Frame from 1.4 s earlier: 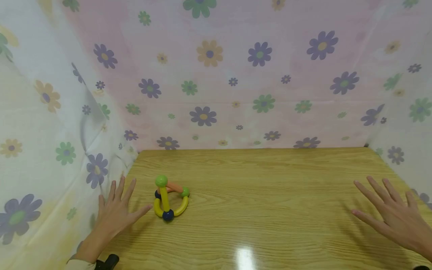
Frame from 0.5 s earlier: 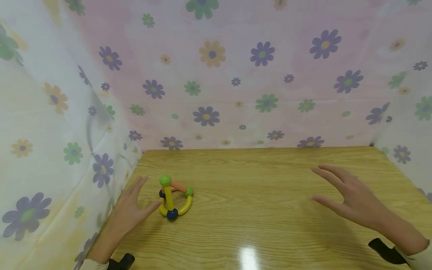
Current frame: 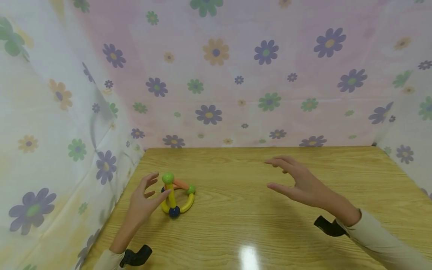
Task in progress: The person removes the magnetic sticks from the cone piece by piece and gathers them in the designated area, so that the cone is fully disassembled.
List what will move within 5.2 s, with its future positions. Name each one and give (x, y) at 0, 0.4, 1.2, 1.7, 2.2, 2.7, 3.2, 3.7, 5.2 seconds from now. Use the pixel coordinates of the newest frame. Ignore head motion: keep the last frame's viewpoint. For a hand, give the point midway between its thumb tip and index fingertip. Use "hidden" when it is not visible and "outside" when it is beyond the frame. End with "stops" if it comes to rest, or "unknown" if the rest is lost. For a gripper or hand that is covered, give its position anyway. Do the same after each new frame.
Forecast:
green magnetic ball: (168, 178) (168, 178) (168, 178) (169, 176) (167, 178) (168, 178) (171, 176) (175, 173) (217, 171)
left hand: (167, 183) (172, 182) (176, 181) (175, 182) (175, 183) (177, 182) (178, 181) (180, 181) (184, 181)
right hand: (271, 175) (234, 173) (180, 174) (169, 184) (168, 188) (170, 186) (172, 183) (176, 179) (215, 174)

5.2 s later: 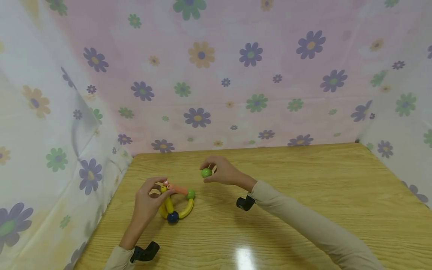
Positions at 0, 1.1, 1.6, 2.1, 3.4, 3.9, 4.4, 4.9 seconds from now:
green magnetic ball: (207, 173) (225, 167) (225, 165) (226, 166) hidden (227, 168) stops
right hand: (205, 177) (225, 168) (226, 167) (228, 167) (210, 179) (183, 188) (176, 191) (180, 187)

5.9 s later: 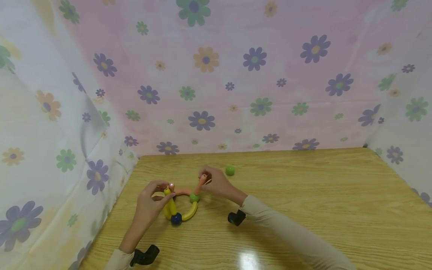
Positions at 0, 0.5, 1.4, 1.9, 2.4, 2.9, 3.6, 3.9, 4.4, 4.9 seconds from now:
straight orange magnetic stick: (171, 188) (171, 188) (171, 188) (171, 188) (171, 188) (171, 188) (179, 196) (187, 197) (203, 202) (209, 207)
straight orange magnetic stick: (200, 184) (208, 189) (212, 202) (211, 215) (207, 240) (171, 255) stops
straight yellow magnetic stick: (171, 202) (168, 207) (155, 228) (155, 227) (155, 216) (174, 191) stops
ring of curved magnetic sticks and balls: (181, 206) (181, 206) (182, 208) (181, 211) (182, 214) (185, 217) stops
left hand: (176, 190) (172, 200) (158, 232) (159, 229) (171, 214) (192, 211) (196, 212) (197, 215) (201, 217) (203, 217)
right hand: (203, 184) (211, 189) (218, 204) (217, 219) (208, 237) (199, 219) (184, 199) (196, 195) (214, 197) (220, 207)

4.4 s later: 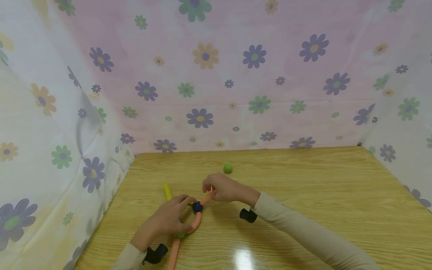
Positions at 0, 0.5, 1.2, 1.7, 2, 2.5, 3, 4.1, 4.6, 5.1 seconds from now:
straight orange magnetic stick: (208, 197) (212, 203) (215, 206) (225, 195) (233, 190) (243, 178) (250, 169) (252, 167) stops
right hand: (212, 195) (219, 204) (218, 208) (225, 197) (232, 192) (244, 181) (250, 171) (254, 168) (256, 167) (251, 172)

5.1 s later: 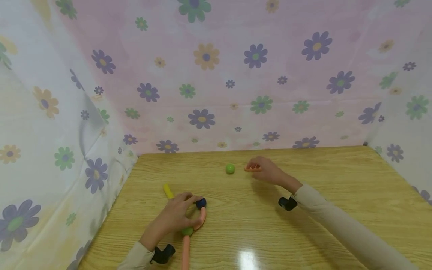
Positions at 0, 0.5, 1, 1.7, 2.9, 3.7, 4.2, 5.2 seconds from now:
straight orange magnetic stick: (186, 254) (186, 254) (186, 254) (221, 227) (224, 211) (243, 192) (253, 182) (256, 177)
left hand: (206, 210) (204, 213) (205, 210) (206, 205) (212, 218) stops
right hand: (253, 173) (241, 192) (230, 216) (221, 228) (228, 212) (246, 194) (255, 183) (258, 177)

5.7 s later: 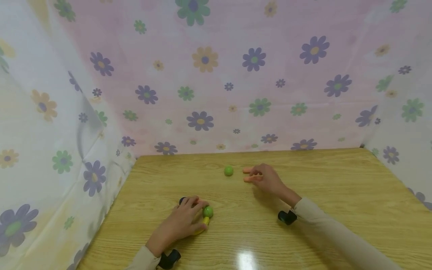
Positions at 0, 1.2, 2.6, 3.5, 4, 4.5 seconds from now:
straight yellow magnetic stick: (148, 228) (148, 228) (220, 232) (231, 212) (232, 213) (239, 203)
ring of curved magnetic sticks and balls: (192, 216) (187, 215) (191, 220) (200, 223) stops
left hand: (212, 216) (201, 217) (210, 213) (217, 223) stops
right hand: (254, 180) (228, 221) (223, 233) (235, 215) (235, 216) (241, 206)

